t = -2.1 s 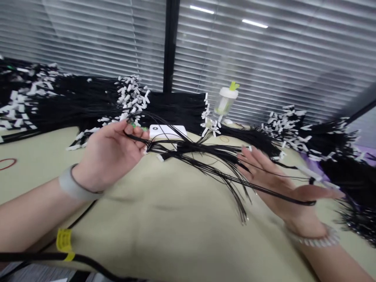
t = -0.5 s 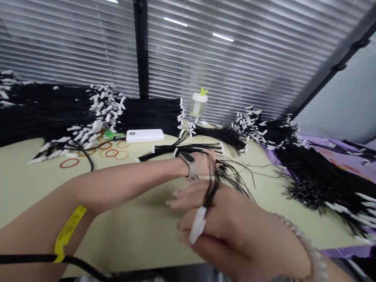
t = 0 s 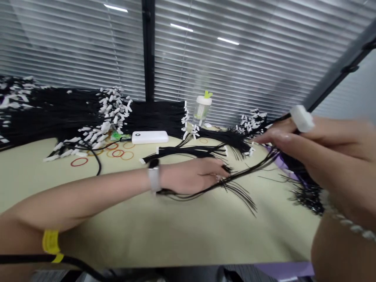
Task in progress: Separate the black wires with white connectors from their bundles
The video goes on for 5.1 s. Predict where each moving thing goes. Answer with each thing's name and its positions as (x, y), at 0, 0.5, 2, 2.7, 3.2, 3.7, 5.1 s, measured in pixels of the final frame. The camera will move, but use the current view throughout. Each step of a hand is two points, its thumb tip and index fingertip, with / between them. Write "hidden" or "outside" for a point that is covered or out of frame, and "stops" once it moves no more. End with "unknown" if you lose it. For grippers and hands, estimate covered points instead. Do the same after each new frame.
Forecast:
black wire harness with white connectors: (226, 179) (205, 182) (194, 170) (174, 187) (180, 198) (176, 185) (179, 192)
right hand: (268, 142)/(264, 149) (260, 111)/(236, 115) (226, 145)/(225, 119) (171, 165)/(163, 162) (196, 154)/(187, 147) (194, 193)/(197, 200) (171, 181)/(175, 185)

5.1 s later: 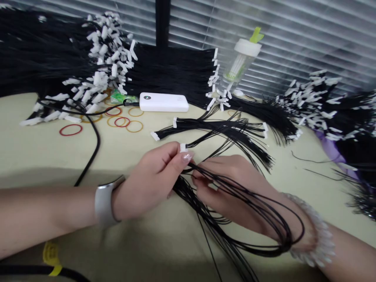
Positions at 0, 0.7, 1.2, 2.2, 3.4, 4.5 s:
black wire harness with white connectors: (220, 204) (213, 200) (214, 210) (213, 215) (214, 214) (208, 189)
left hand: (189, 152)/(186, 167) (183, 145)/(188, 163) (186, 148)/(183, 171) (192, 156)/(183, 179) (192, 152)/(188, 167) (178, 136)/(179, 149)
right hand: (203, 180)/(209, 187) (300, 90)/(312, 56) (218, 160)/(214, 161) (220, 162)/(214, 166) (216, 194)/(234, 185) (219, 154)/(201, 165)

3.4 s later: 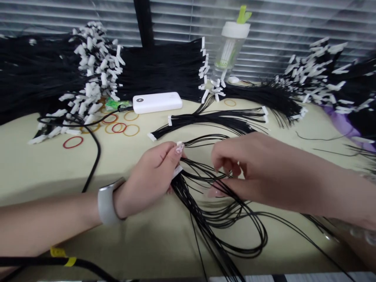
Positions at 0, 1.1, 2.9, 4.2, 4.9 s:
black wire harness with white connectors: (211, 205) (204, 182) (220, 203) (214, 192) (208, 197)
left hand: (184, 148)/(184, 163) (169, 134)/(173, 146) (187, 153)/(184, 168) (180, 148)/(184, 161) (179, 146)/(184, 160)
right hand: (212, 186)/(230, 175) (212, 146)/(195, 159) unknown

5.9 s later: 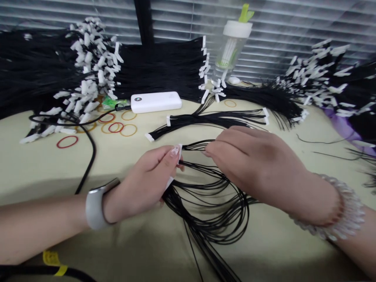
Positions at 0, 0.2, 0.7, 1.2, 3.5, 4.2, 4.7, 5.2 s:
left hand: (181, 150)/(179, 170) (180, 149)/(177, 171) (180, 148)/(175, 172) (182, 149)/(175, 173) (175, 145)/(179, 161) (175, 144)/(180, 159) (175, 147)/(180, 164) (180, 150)/(179, 169)
right hand: (217, 154)/(215, 157) (217, 159)/(217, 161) (216, 166)/(229, 173) (213, 173)/(221, 174) (189, 186)/(193, 195) (243, 157)/(250, 163) (302, 69)/(303, 31) (206, 157)/(208, 160)

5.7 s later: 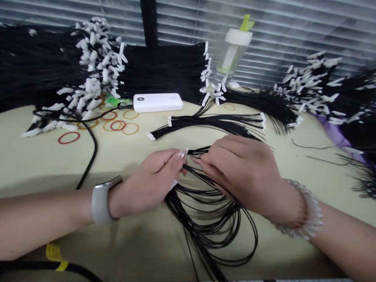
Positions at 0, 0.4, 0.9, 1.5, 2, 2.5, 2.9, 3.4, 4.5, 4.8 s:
black wire harness with white connectors: (206, 211) (206, 214) (210, 219) (220, 209) (212, 209) (212, 207) (213, 207) (207, 201) (206, 188) (205, 189)
left hand: (186, 154)/(182, 175) (187, 154)/(181, 175) (191, 162)/(186, 182) (181, 144)/(180, 162) (180, 144)/(181, 164) (181, 145)/(179, 165) (181, 147)/(179, 167) (182, 149)/(182, 169) (176, 145)/(177, 163) (178, 146)/(173, 165)
right hand: (211, 160)/(219, 170) (211, 163)/(216, 172) (207, 167)/(218, 179) (224, 163)/(265, 153) (184, 186)/(202, 198) (192, 189)/(203, 200) (197, 183)/(206, 194) (316, 66)/(295, 49) (248, 166)/(235, 163) (253, 140)/(245, 136)

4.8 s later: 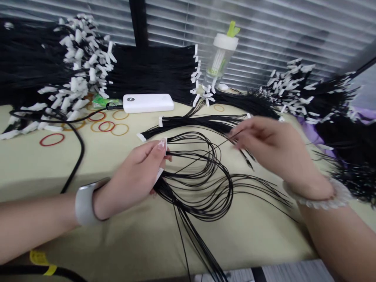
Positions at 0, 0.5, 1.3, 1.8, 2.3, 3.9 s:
black wire harness with white connectors: (194, 186) (200, 208) (197, 213) (202, 225) (202, 228) (205, 198)
left hand: (167, 145)/(163, 164) (174, 164)/(176, 181) (178, 167)/(176, 185) (184, 180)/(172, 199) (185, 181)/(177, 200) (170, 150)/(169, 168)
right hand: (238, 139)/(231, 135) (216, 170)/(214, 173) (211, 171)/(212, 178) (202, 179)/(200, 182) (202, 179)/(199, 182) (199, 197)/(213, 205)

